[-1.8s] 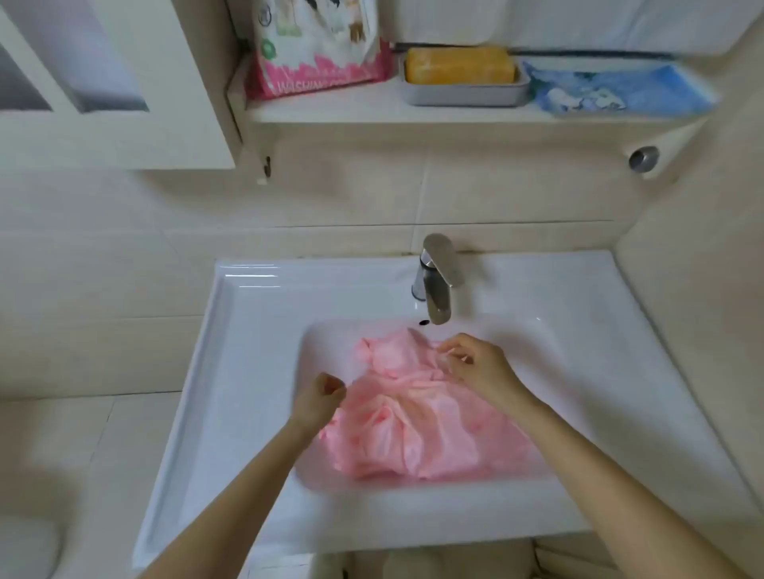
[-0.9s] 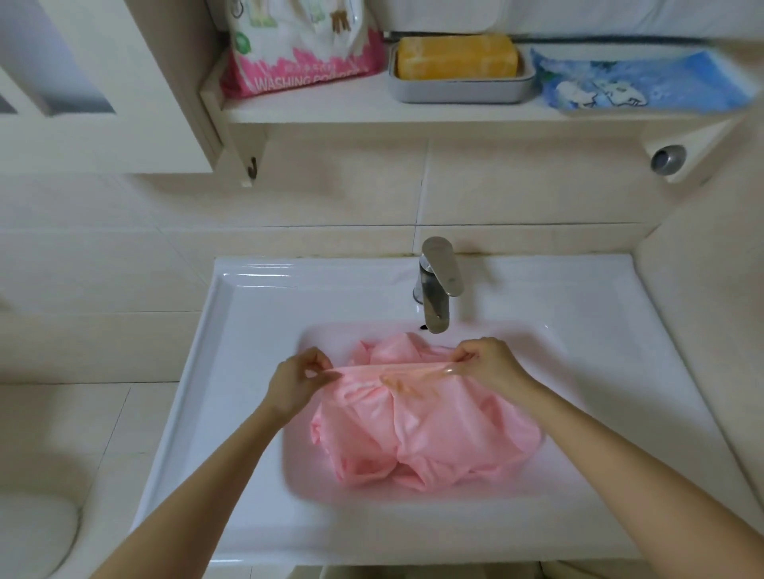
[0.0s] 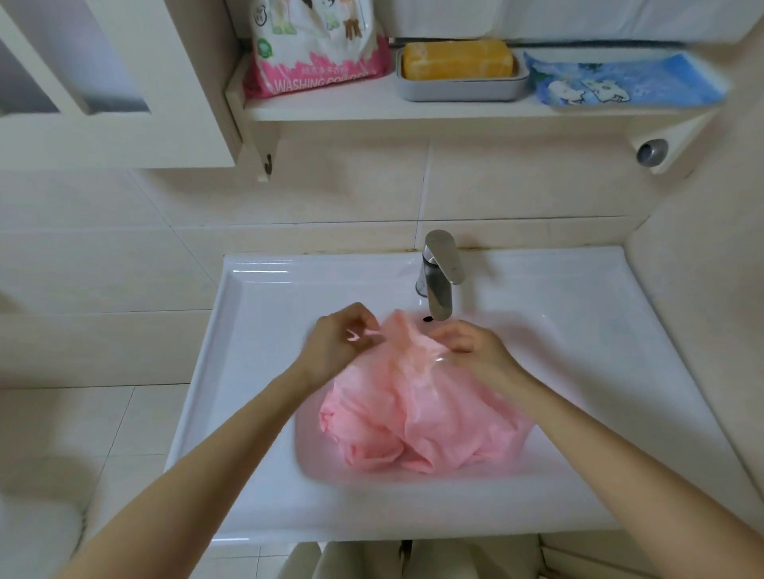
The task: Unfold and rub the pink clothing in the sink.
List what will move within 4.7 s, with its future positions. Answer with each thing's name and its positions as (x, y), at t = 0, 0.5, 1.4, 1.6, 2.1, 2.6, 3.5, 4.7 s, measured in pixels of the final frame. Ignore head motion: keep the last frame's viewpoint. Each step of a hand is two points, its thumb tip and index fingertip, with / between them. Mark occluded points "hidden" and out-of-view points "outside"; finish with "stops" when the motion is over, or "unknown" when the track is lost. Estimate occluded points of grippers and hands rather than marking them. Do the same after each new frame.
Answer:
pink clothing: (418, 404) (424, 410) (388, 409) (391, 385) (401, 349) (390, 397) (407, 374) (408, 378)
left hand: (380, 340)/(372, 334) (389, 396)/(380, 380) (275, 398)/(264, 397) (258, 364)/(250, 377) (223, 323)/(213, 338) (207, 338)/(203, 349) (185, 335)/(179, 348) (276, 322)/(268, 336)
right hand: (433, 366)/(430, 341) (411, 358)/(410, 351) (441, 387)/(443, 394) (510, 340)/(515, 346) (551, 255)/(561, 273) (504, 411)/(487, 381) (623, 310)/(617, 300) (566, 326)/(578, 296)

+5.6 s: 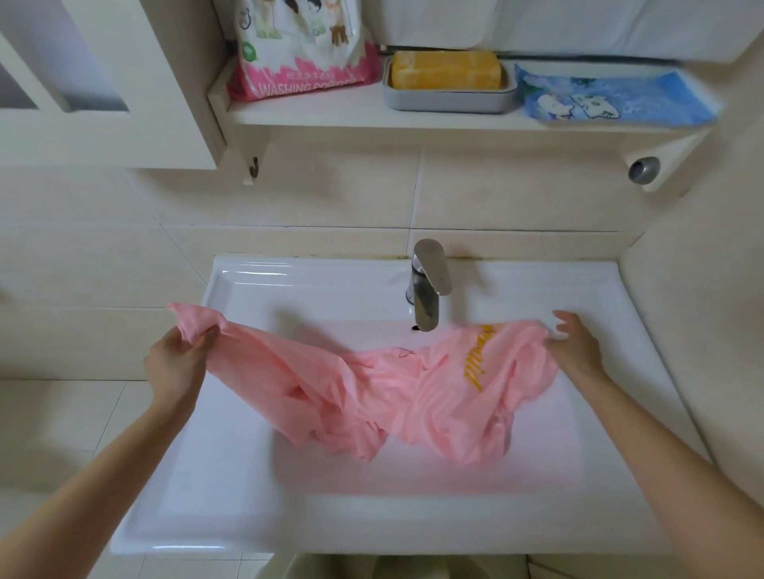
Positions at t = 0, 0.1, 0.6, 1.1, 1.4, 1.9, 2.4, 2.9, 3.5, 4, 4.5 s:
pink clothing: (376, 388) (378, 389) (383, 391) (397, 389) (395, 388) (375, 395) (308, 364) (311, 369) (342, 399) (326, 398) (349, 414)
left hand: (212, 330)/(206, 345) (215, 327)/(209, 343) (223, 325)/(211, 346) (279, 324)/(272, 328) (352, 320)/(335, 318) (352, 334)/(324, 335) (159, 298)/(138, 327) (191, 295)/(164, 327) (196, 346)/(184, 376) (174, 348)/(155, 378) (189, 393)/(168, 422)
right hand: (543, 343)/(547, 325) (542, 354)/(535, 343) (483, 420)/(500, 422) (496, 382)/(498, 382) (385, 336)/(392, 341) (342, 321)/(332, 318) (426, 423)/(433, 380) (379, 422)/(378, 417) (474, 382)/(475, 370) (440, 433)/(447, 421) (467, 392)/(453, 380)

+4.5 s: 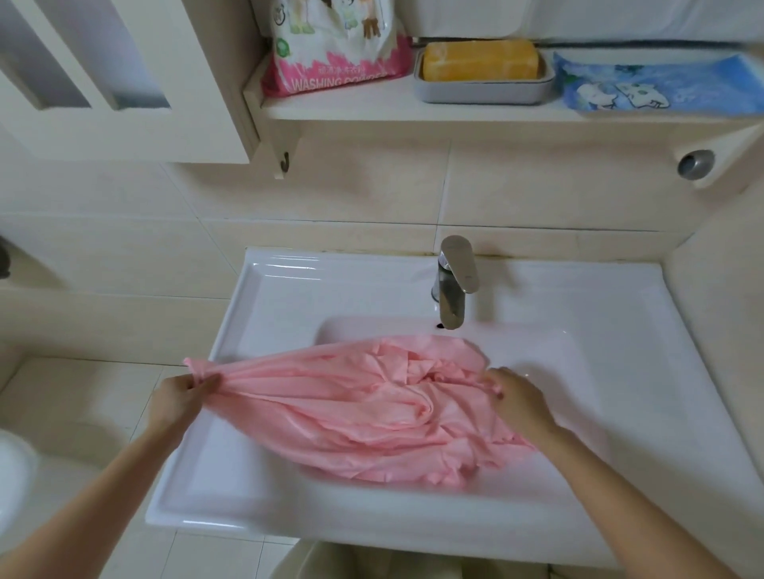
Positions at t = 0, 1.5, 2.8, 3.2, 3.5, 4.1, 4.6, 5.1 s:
pink clothing: (370, 408) (359, 409) (394, 397) (367, 404) (368, 393) (370, 401) (405, 388) (401, 387)
left hand: (219, 379)/(199, 406) (226, 363)/(215, 385) (298, 345)/(290, 354) (253, 330)/(227, 349) (238, 347)/(223, 358) (233, 336)/(211, 358) (239, 329)/(236, 336) (249, 337)/(233, 356)
right hand: (491, 393)/(477, 381) (430, 358)/(425, 369) (306, 344)/(305, 350) (356, 365)/(354, 367) (375, 462)/(365, 452) (449, 464)/(452, 465) (538, 370)/(538, 359) (455, 286)/(466, 253)

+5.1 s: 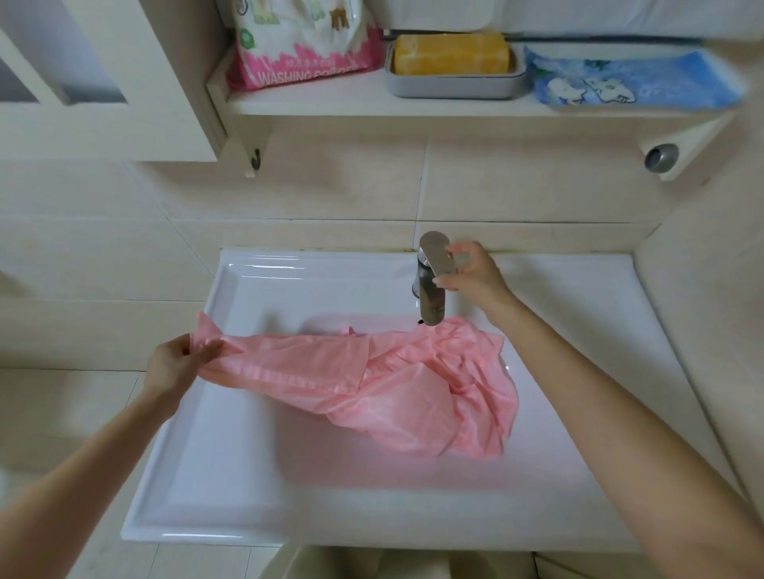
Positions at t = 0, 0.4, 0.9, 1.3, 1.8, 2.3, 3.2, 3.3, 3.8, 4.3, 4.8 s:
pink clothing: (384, 384) (393, 397) (381, 433) (430, 427) (406, 441) (405, 439) (371, 387) (395, 413) (399, 427) (398, 432) (396, 406)
left hand: (226, 341)/(210, 361) (246, 439)/(254, 440) (224, 444)/(240, 450) (334, 499)/(341, 488) (309, 500)/(297, 491) (319, 499)/(300, 491) (284, 381)/(275, 380) (314, 421)/(301, 423) (319, 491)/(313, 481) (310, 479)/(307, 473) (314, 385)/(314, 403)
right hand: (434, 282)/(444, 249) (465, 323)/(457, 322) (399, 435)/(393, 423) (484, 394)/(473, 383) (440, 446)/(420, 405) (429, 433)/(415, 398) (444, 381)/(441, 373) (471, 405)/(462, 379) (426, 466)/(406, 413) (432, 436)/(431, 438) (436, 378)/(441, 349)

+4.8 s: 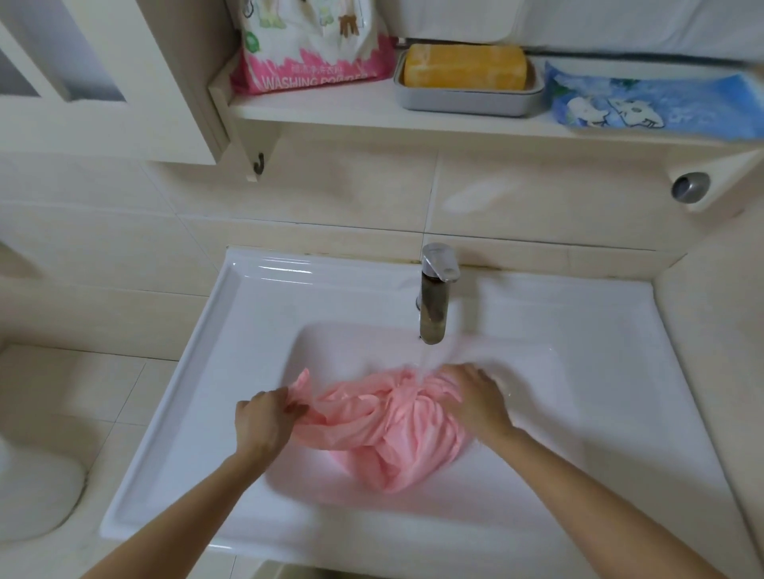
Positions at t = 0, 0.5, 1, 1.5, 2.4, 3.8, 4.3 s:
pink clothing: (388, 424) (367, 430) (394, 420) (358, 410) (386, 354) (366, 411) (346, 401)
left hand: (305, 396)/(302, 415) (291, 410)/(268, 428) (291, 427)/(263, 438) (271, 335)/(246, 359) (250, 340)/(256, 333) (277, 382)/(303, 374) (234, 352)/(243, 349)
right hand: (433, 398)/(441, 367) (429, 422)/(423, 423) (496, 351)/(489, 334) (408, 487)/(423, 474) (448, 340)/(446, 332) (403, 449)/(411, 381) (415, 403)/(408, 403)

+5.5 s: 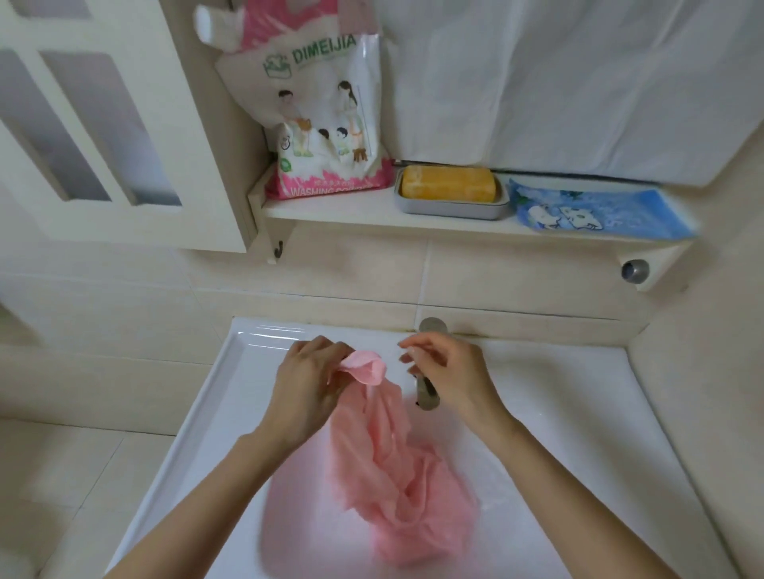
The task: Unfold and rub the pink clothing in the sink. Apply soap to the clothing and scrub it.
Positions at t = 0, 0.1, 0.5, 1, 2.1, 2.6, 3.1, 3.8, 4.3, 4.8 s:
pink clothing: (394, 472) (392, 460) (387, 458) (383, 461) (277, 458) (277, 461) (285, 458) (283, 461) (316, 438) (317, 463)
yellow soap bar: (448, 184) (448, 184) (448, 184) (427, 236) (300, 359) (296, 360) (290, 351) (299, 364) stops
gray soap dish: (451, 207) (451, 207) (451, 201) (429, 250) (264, 365) (249, 358) stops
pink and white washing powder bag: (316, 101) (316, 101) (316, 101) (316, 101) (316, 101) (316, 101) (316, 101) (316, 101) (316, 101) (348, 141)
left hand: (348, 369)/(346, 372) (342, 358)/(328, 365) (342, 355)/(320, 362) (332, 352)/(326, 355) (200, 410)/(192, 429) (203, 410)/(186, 427) (206, 412)/(185, 432) (211, 409)/(198, 427) (285, 354)/(282, 363) (257, 381)/(254, 382)
right hand: (412, 353)/(400, 351) (426, 312)/(415, 304) (468, 212)/(492, 195) (464, 269)/(473, 261) (315, 380)/(325, 362) (292, 373)/(310, 346) (316, 379)/(304, 355) (294, 360)/(301, 337) (333, 104)/(395, 90) (367, 137)/(363, 140)

